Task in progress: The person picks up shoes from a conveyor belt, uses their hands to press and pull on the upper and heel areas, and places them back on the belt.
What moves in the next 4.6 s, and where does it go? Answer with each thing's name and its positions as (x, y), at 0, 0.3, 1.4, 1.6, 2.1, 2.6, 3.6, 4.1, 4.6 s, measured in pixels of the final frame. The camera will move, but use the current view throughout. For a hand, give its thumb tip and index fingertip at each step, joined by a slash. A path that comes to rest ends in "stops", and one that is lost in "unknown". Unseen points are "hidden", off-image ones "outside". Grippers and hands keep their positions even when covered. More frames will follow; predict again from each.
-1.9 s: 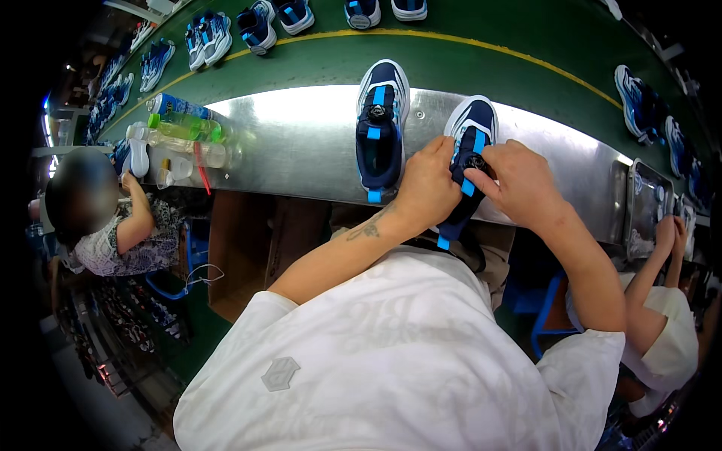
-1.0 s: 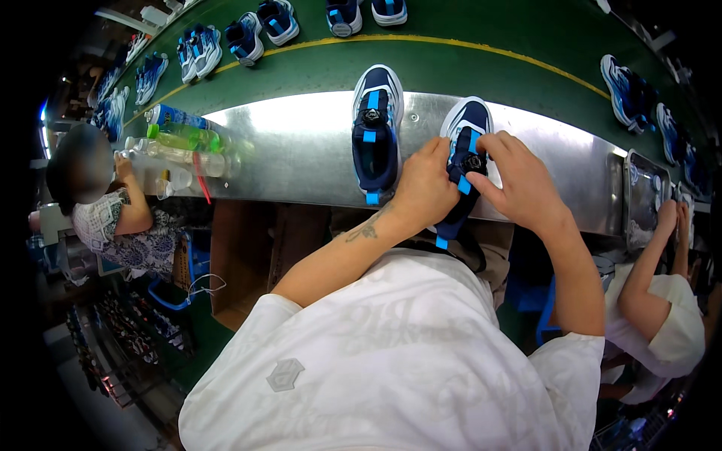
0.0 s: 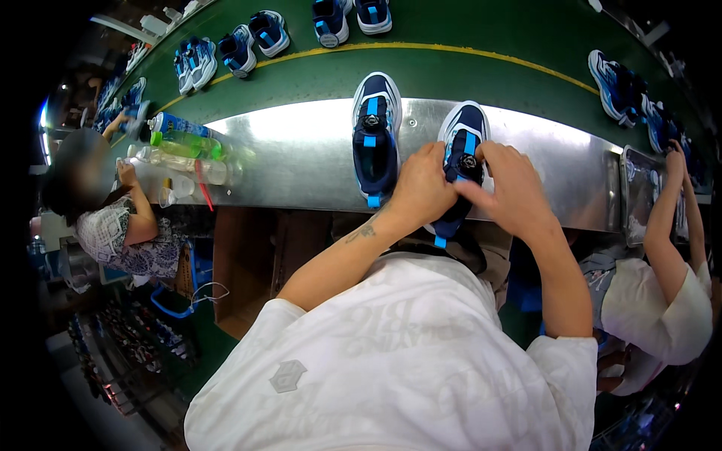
navy and white sneaker: (376, 136) (376, 136) (462, 11) (441, 12) stops
navy and white sneaker: (460, 169) (466, 165) (499, 6) (490, 13) stops
navy and white sneaker: (607, 86) (607, 86) (607, 86) (607, 86) (597, 84) (488, 137) (474, 172) stops
navy and white sneaker: (630, 95) (630, 95) (630, 95) (630, 95) (625, 93) (563, 161) (576, 167) stops
left hand: (445, 175)/(446, 156) (449, 179)/(443, 152) (372, 121)/(372, 115) (373, 125)/(371, 117) (373, 126)/(372, 119) (480, 152)/(462, 130) (478, 180)/(494, 153) (466, 178)/(461, 146) (457, 174)/(462, 146)
right hand: (459, 182)/(475, 159) (478, 186)/(488, 146) (487, 45)/(488, 24) (557, 51)/(556, 34) (598, 109)/(601, 95) (500, 222)/(510, 170) (482, 200)/(506, 145) (495, 166)/(483, 151) (476, 178)/(489, 168)

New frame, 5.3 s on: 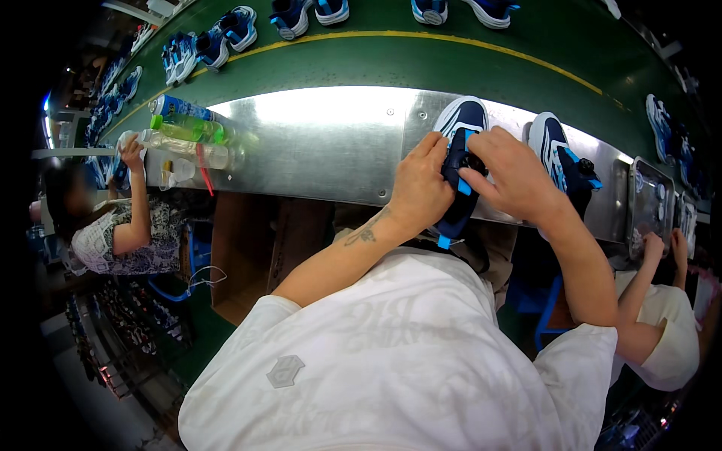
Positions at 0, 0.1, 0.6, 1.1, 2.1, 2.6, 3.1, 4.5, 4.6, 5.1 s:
navy and white sneaker: (459, 168) (459, 169) (461, 167) (459, 167) (375, 129) (368, 129) stops
navy and white sneaker: (561, 167) (561, 167) (561, 167) (561, 167) (565, 180) (475, 167) (473, 169) (475, 172) stops
left hand: (444, 169)/(448, 140) (446, 170)/(450, 141) (447, 172)/(447, 141) (447, 171)/(449, 142) (366, 140)/(365, 111) (462, 176)/(454, 163) (487, 176)/(497, 166) (466, 173)/(465, 154) (464, 173)/(465, 152) (459, 173)/(467, 144)
right hand: (458, 168)/(476, 157) (458, 172)/(475, 162) (460, 168)/(481, 159) (462, 177)/(469, 155) (583, 191)/(570, 161) (481, 170)/(464, 157) (488, 184)/(498, 148) (489, 185)/(500, 170) (485, 179)/(501, 171) (480, 178)/(496, 171)

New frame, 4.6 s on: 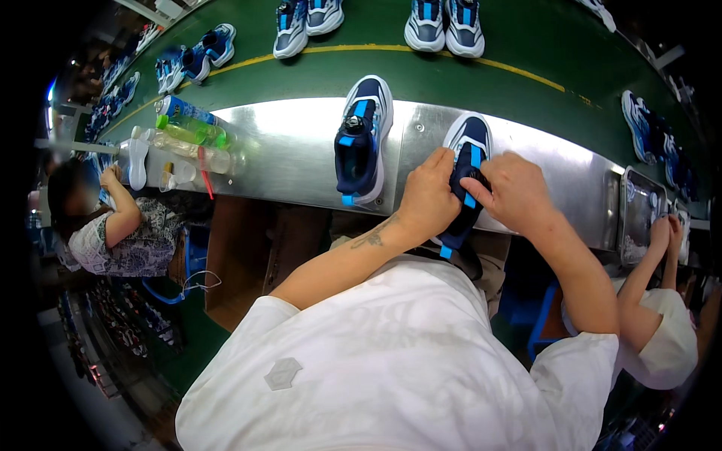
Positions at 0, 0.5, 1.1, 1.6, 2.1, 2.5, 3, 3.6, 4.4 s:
navy and white sneaker: (362, 140) (362, 140) (362, 140) (362, 140) (362, 140) (362, 140) (417, 144) (503, 27) (492, 28)
navy and white sneaker: (465, 180) (464, 180) (463, 181) (468, 184) (468, 184) (474, 180) (471, 147) (534, 31) (535, 36)
left hand: (454, 182)/(454, 162) (448, 182)/(456, 154) (450, 185)/(455, 159) (460, 186)/(462, 168) (456, 186)/(461, 164) (429, 190)/(449, 162) (397, 131)/(392, 129) (393, 126)/(395, 121) (423, 136)/(424, 129)
right hand: (474, 188)/(489, 180) (468, 186)/(484, 179) (467, 183)/(484, 180) (459, 179)/(491, 190) (459, 174)/(482, 179) (430, 243)/(443, 218) (427, 215)/(425, 184) (526, 64)/(531, 45) (640, 146)/(642, 136)

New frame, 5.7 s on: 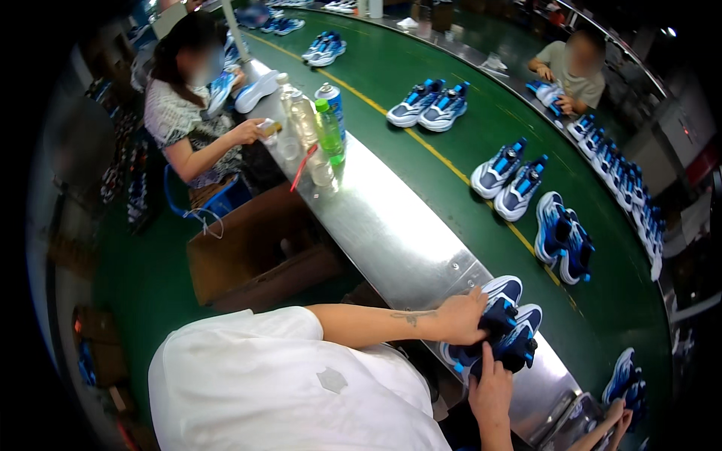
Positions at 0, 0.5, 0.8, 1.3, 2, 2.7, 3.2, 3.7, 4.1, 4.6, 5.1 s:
navy and white sneaker: (483, 320) (461, 325) (455, 327) (454, 324) (455, 330) stops
navy and white sneaker: (518, 342) (534, 370) stops
left hand: (485, 330)/(480, 303) (445, 329)/(456, 305) (443, 330)/(460, 305) (457, 343)/(468, 346) (449, 325)/(463, 314) (447, 328)/(466, 314) stops
right hand: (471, 382)/(486, 346) (475, 355)/(488, 324) (458, 349)/(458, 331) (462, 351)/(494, 335) (466, 341)/(475, 336) (461, 340)/(477, 338) (459, 340)/(476, 341) (460, 340)/(477, 340) (459, 339)/(475, 350) (467, 345)/(479, 334) (462, 336)/(477, 349)

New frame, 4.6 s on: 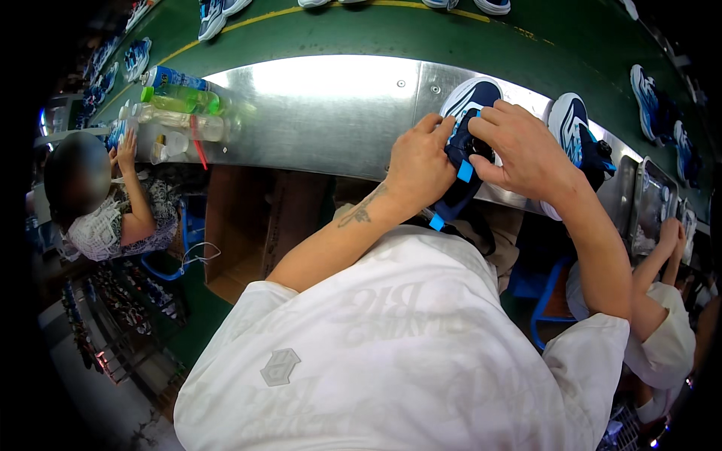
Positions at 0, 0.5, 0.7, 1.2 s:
right hand: (477, 161)/(480, 139) (463, 153)/(493, 157) (459, 147)/(490, 157) (457, 153)/(487, 154)

